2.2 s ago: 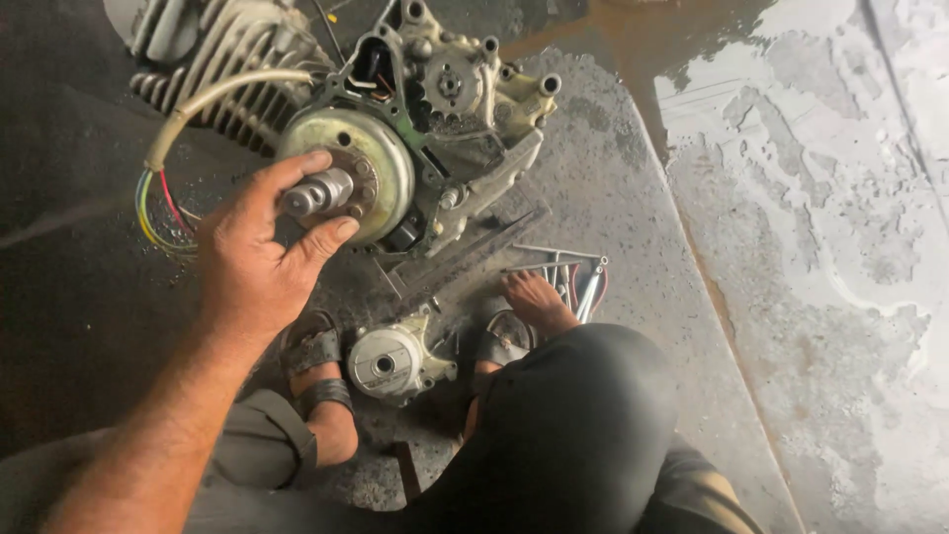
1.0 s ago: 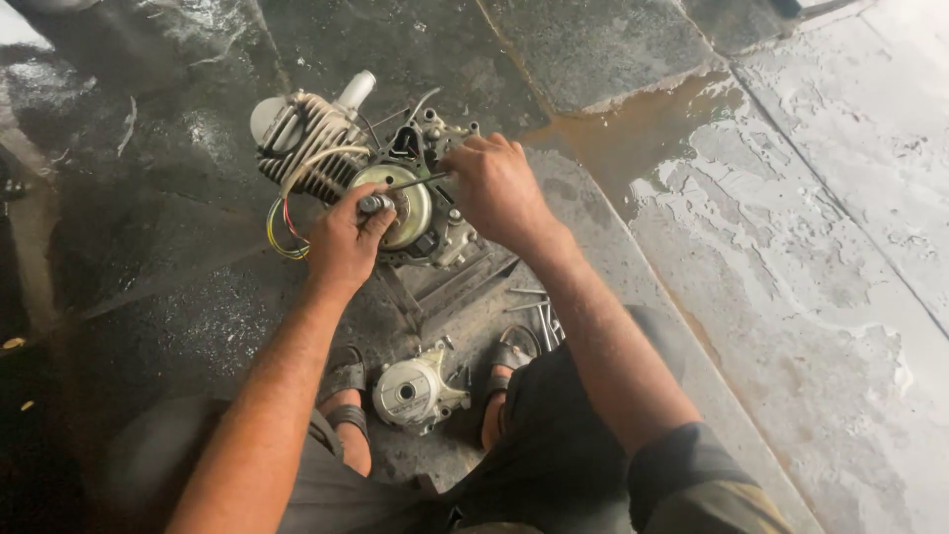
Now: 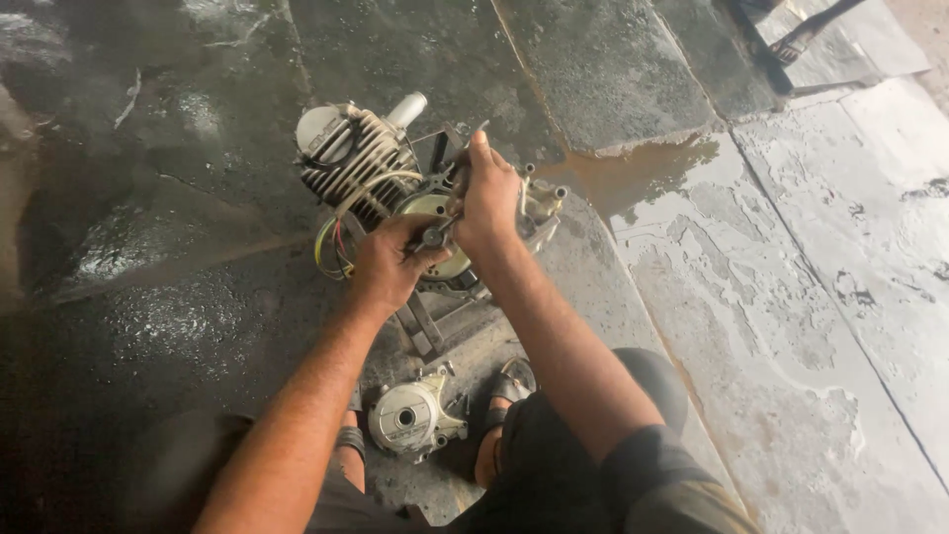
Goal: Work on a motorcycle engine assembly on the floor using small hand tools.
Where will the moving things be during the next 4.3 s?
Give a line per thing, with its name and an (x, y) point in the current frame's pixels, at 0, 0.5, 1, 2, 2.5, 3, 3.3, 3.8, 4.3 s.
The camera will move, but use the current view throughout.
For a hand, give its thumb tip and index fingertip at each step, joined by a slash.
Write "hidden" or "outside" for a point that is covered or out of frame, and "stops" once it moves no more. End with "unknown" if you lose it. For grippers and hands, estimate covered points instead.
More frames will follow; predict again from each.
steel flywheel puller bolt: (433, 236) (427, 236) (431, 241) (450, 242) (450, 241) (437, 239) (433, 236) (434, 245) (463, 250)
thin steel rod: (451, 218) (452, 212) (453, 206) (443, 258) (452, 244) (455, 237) (432, 215) hidden hidden
left hand: (449, 253)/(438, 222) (444, 247)/(439, 224) (459, 246)/(433, 207) (459, 233)/(442, 213) (463, 223)/(441, 228) (462, 225)/(441, 232) (457, 222)/(437, 230) (470, 235)/(442, 234) (476, 245)/(445, 208)
right hand: (482, 133)/(461, 159) (359, 148)/(371, 161) (458, 152)/(449, 166) (451, 279)/(452, 289) (469, 246)/(467, 240) (548, 163)/(516, 178) (379, 115)/(385, 134) (309, 335)/(336, 331) (343, 323)/(393, 327)

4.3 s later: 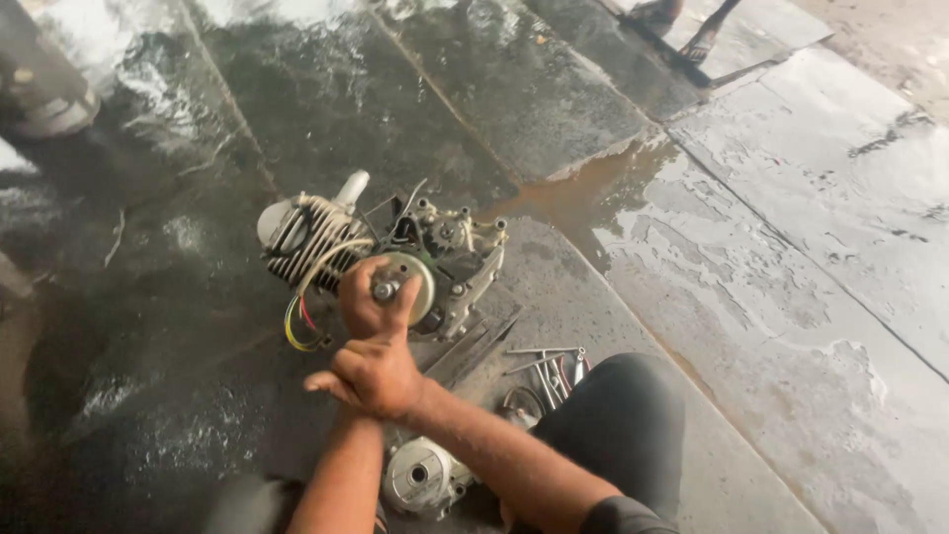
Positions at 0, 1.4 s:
steel flywheel puller bolt: (384, 289) (433, 302)
left hand: (415, 285)/(383, 260) (452, 328)/(460, 312)
right hand: (308, 383)/(358, 377) (496, 196)/(469, 201)

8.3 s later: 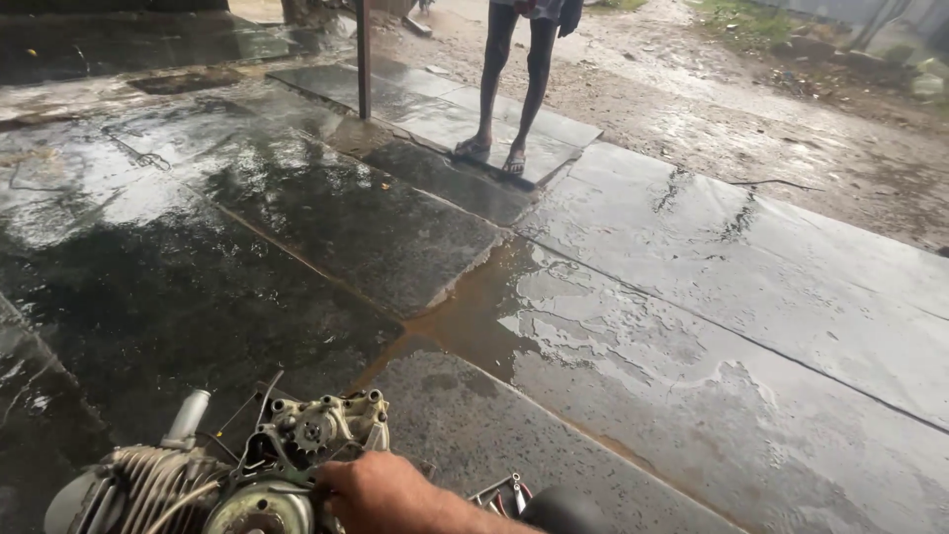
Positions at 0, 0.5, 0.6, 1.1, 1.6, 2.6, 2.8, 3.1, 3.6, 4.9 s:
steel flywheel puller bolt: hidden hidden hidden (261, 531) (263, 523) (262, 532) (269, 504) (257, 521) (255, 524) (253, 515)
thin steel rod: hidden (303, 499) (302, 500) (290, 527) (288, 532) (261, 502) (255, 496) (247, 486) (223, 508) hidden
right hand: (338, 500)/(321, 492) (331, 507)/(324, 501) (322, 505)/(324, 505) (315, 523)/(306, 520) outside/(307, 529) (291, 527)/(286, 514) (287, 472)/(289, 460) (261, 499)/(255, 484) outside/(238, 503) (275, 533)/(245, 498)

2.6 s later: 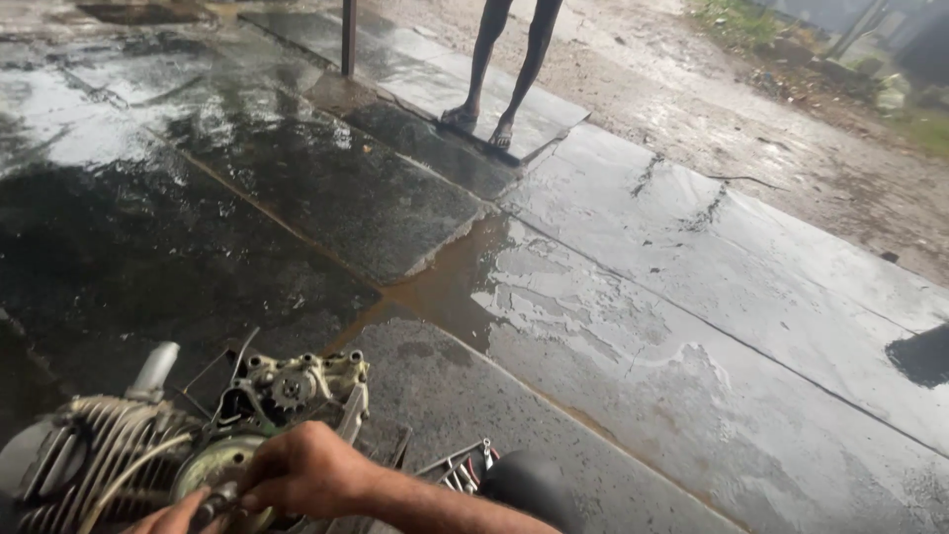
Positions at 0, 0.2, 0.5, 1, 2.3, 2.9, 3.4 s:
steel flywheel puller bolt: (215, 506) (226, 478) (213, 495) (212, 499) (211, 489) (223, 482) (224, 487)
thin steel rod: (221, 476) (215, 470) (205, 460) (179, 482) hidden hidden (178, 488)
left hand: (217, 516)/(204, 484) (239, 504)/(214, 476) (229, 513)/(197, 470) (231, 511)/(202, 482) (234, 507)/(176, 440) (238, 504)/outside (249, 517)/(245, 495)
right hand: (254, 500)/(248, 488) (250, 445)/(251, 433) (221, 472)/(214, 457) (234, 519)/(195, 476) (239, 507)/(206, 472) (252, 480)/(227, 418) (253, 510)/(208, 471)

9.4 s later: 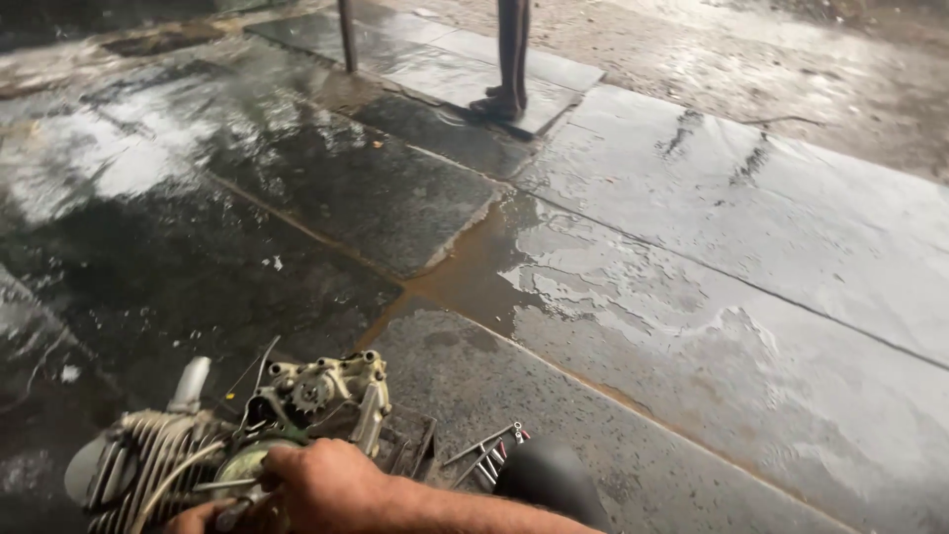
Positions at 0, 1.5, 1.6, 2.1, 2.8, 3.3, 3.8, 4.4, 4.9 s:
steel flywheel puller bolt: hidden hidden (304, 487) (293, 493) (294, 493) (285, 497) (280, 496) (280, 493) (286, 488)
thin steel rod: (234, 484) (300, 449) (300, 447) (305, 440) stops
right hand: (281, 489)/(274, 481) (301, 470)/(301, 476) (303, 467)/(300, 475) (306, 462)/(304, 468) (305, 456)/(303, 464) (306, 450)/(305, 462) (304, 449)/(305, 463) stops

